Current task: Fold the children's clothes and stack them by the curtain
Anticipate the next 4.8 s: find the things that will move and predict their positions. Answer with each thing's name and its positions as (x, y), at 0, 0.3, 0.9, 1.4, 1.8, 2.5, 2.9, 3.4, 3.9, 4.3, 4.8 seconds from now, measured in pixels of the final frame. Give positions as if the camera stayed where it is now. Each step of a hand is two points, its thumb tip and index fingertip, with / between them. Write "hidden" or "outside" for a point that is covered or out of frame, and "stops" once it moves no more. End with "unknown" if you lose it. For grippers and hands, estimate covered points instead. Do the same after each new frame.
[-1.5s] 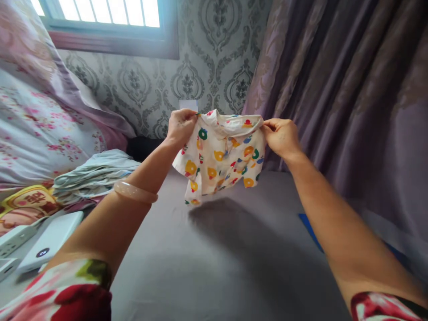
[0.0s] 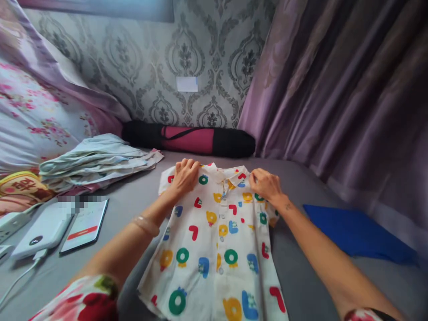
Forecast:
white child's shirt with colorful letter print: (215, 239) (215, 239) (218, 220) stops
left hand: (197, 170)/(201, 168) (198, 177)/(201, 175) (198, 170)/(201, 170) (186, 173)/(178, 176) (173, 173)/(172, 174) (199, 159)/(198, 159) (211, 168)/(206, 166) (214, 167)/(208, 169) (209, 170)/(209, 167) (207, 173)/(209, 171) (209, 165)/(208, 162)
right hand: (253, 174)/(252, 178) (245, 181)/(245, 184) (239, 175)/(239, 177) (255, 180)/(259, 185) (264, 182)/(262, 183) (247, 162)/(245, 161) (236, 168)/(235, 167) (232, 173)/(230, 169) (232, 172)/(231, 172) (233, 174)/(230, 174) (236, 168)/(233, 163)

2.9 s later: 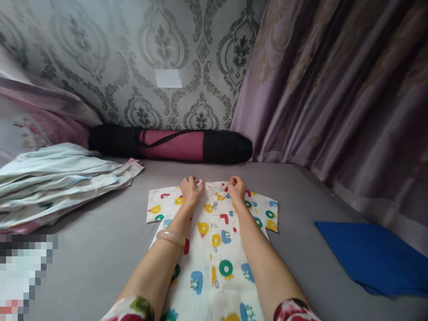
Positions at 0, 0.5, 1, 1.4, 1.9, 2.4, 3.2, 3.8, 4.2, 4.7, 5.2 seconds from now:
left hand: (202, 180)/(196, 178) (205, 179)/(198, 181) (199, 184)/(200, 179) (197, 188)/(199, 185) (199, 177)/(198, 173) (182, 188)/(182, 187) (199, 185)/(199, 183) (199, 184)/(193, 186) (186, 180)/(183, 184) stops
right hand: (232, 178)/(230, 177) (228, 184)/(224, 179) (228, 185)/(226, 184) (228, 186)/(225, 185) (231, 178)/(228, 171) (249, 193)/(251, 194) (228, 187)/(228, 186) (227, 184)/(233, 184) (236, 176)/(237, 187) (258, 197)/(259, 197) (244, 205)/(241, 196)

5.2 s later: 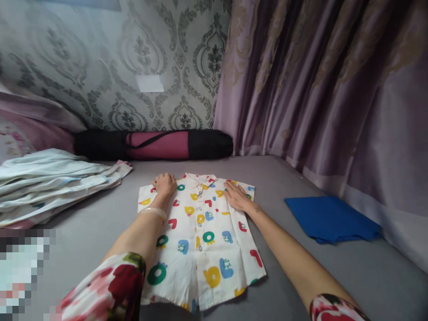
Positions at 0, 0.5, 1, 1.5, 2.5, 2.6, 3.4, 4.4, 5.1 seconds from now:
left hand: (173, 176)/(171, 178) (166, 180)/(166, 181) (138, 194)/(135, 191) (129, 261)/(132, 248) (140, 251)/(138, 244) (154, 250)/(157, 240) (179, 203)/(177, 195) (180, 229)/(182, 215) (155, 259)/(162, 235)
right hand: (225, 191)/(224, 184) (236, 192)/(235, 185) (237, 191)/(238, 184) (258, 232)/(254, 227) (246, 242)/(242, 242) (232, 246)/(228, 233) (209, 198)/(213, 188) (216, 229)/(213, 210) (245, 311)/(229, 270)

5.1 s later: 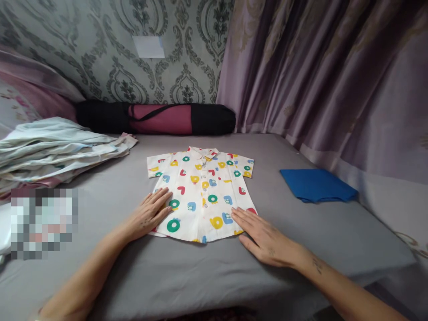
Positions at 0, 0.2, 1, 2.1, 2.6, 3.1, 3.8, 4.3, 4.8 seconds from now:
left hand: (169, 210)/(173, 194) (166, 210)/(168, 196) (160, 213)/(164, 198) (163, 213)/(167, 193) (162, 197)/(165, 190) (202, 169)/(201, 170) (261, 167)/(253, 162) (252, 163)/(253, 162) (244, 151)/(243, 153)
right hand: (242, 239)/(231, 216) (236, 216)/(233, 223) (196, 229)/(194, 204) (232, 209)/(228, 194) (248, 213)/(238, 206) (252, 203)/(254, 212) (253, 198)/(254, 204) (250, 202)/(251, 207) (248, 203)/(249, 206)

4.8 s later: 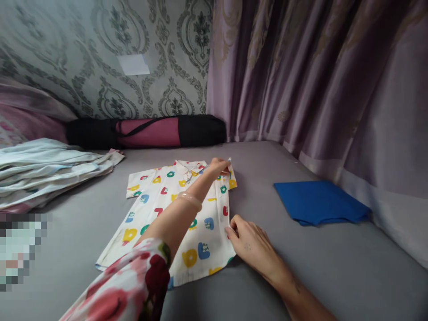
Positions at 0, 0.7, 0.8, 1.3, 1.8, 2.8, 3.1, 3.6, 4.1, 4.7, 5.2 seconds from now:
left hand: (232, 164)/(230, 166) (196, 163)/(195, 165) (193, 165)/(191, 167) (190, 176)/(186, 164) (211, 250)/(215, 223) (209, 254)/(212, 228) (207, 252)/(210, 229) (200, 241)/(200, 221) (200, 243)/(198, 223) (169, 216)/(177, 208) (156, 206)/(163, 200)
right hand: (230, 229)/(232, 233) (218, 241)/(212, 239) (217, 248)/(208, 244) (208, 246)/(203, 249) (215, 219)/(210, 204) (200, 173)/(207, 166) (200, 171)/(206, 164) (186, 176)/(191, 168) (189, 184)/(193, 174) (200, 195)/(206, 183) (193, 238)/(199, 214)

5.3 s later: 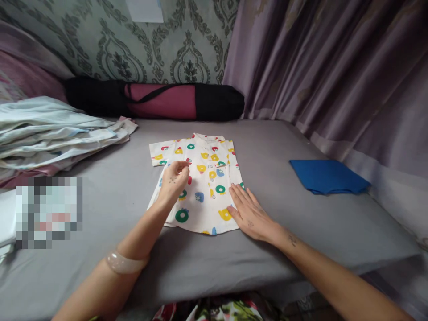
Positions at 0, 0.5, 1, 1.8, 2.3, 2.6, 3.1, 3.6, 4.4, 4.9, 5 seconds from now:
left hand: (189, 169)/(190, 165) (160, 175)/(159, 172) (161, 182)/(157, 180) (170, 180)/(166, 174) (203, 231)/(205, 227) (204, 214)/(207, 220) (199, 198)/(201, 200) (200, 214)/(208, 212) (163, 189)/(158, 187) (164, 188)/(158, 194) (162, 187)/(157, 195)
right hand: (229, 208)/(228, 188) (230, 213)/(229, 189) (228, 223)/(225, 196) (219, 230)/(220, 229) (236, 231)/(219, 222) (223, 224)/(221, 222) (227, 196)/(229, 205) (227, 194)/(224, 196) (212, 212)/(206, 192) (200, 184)/(199, 186) (187, 168)/(186, 174)

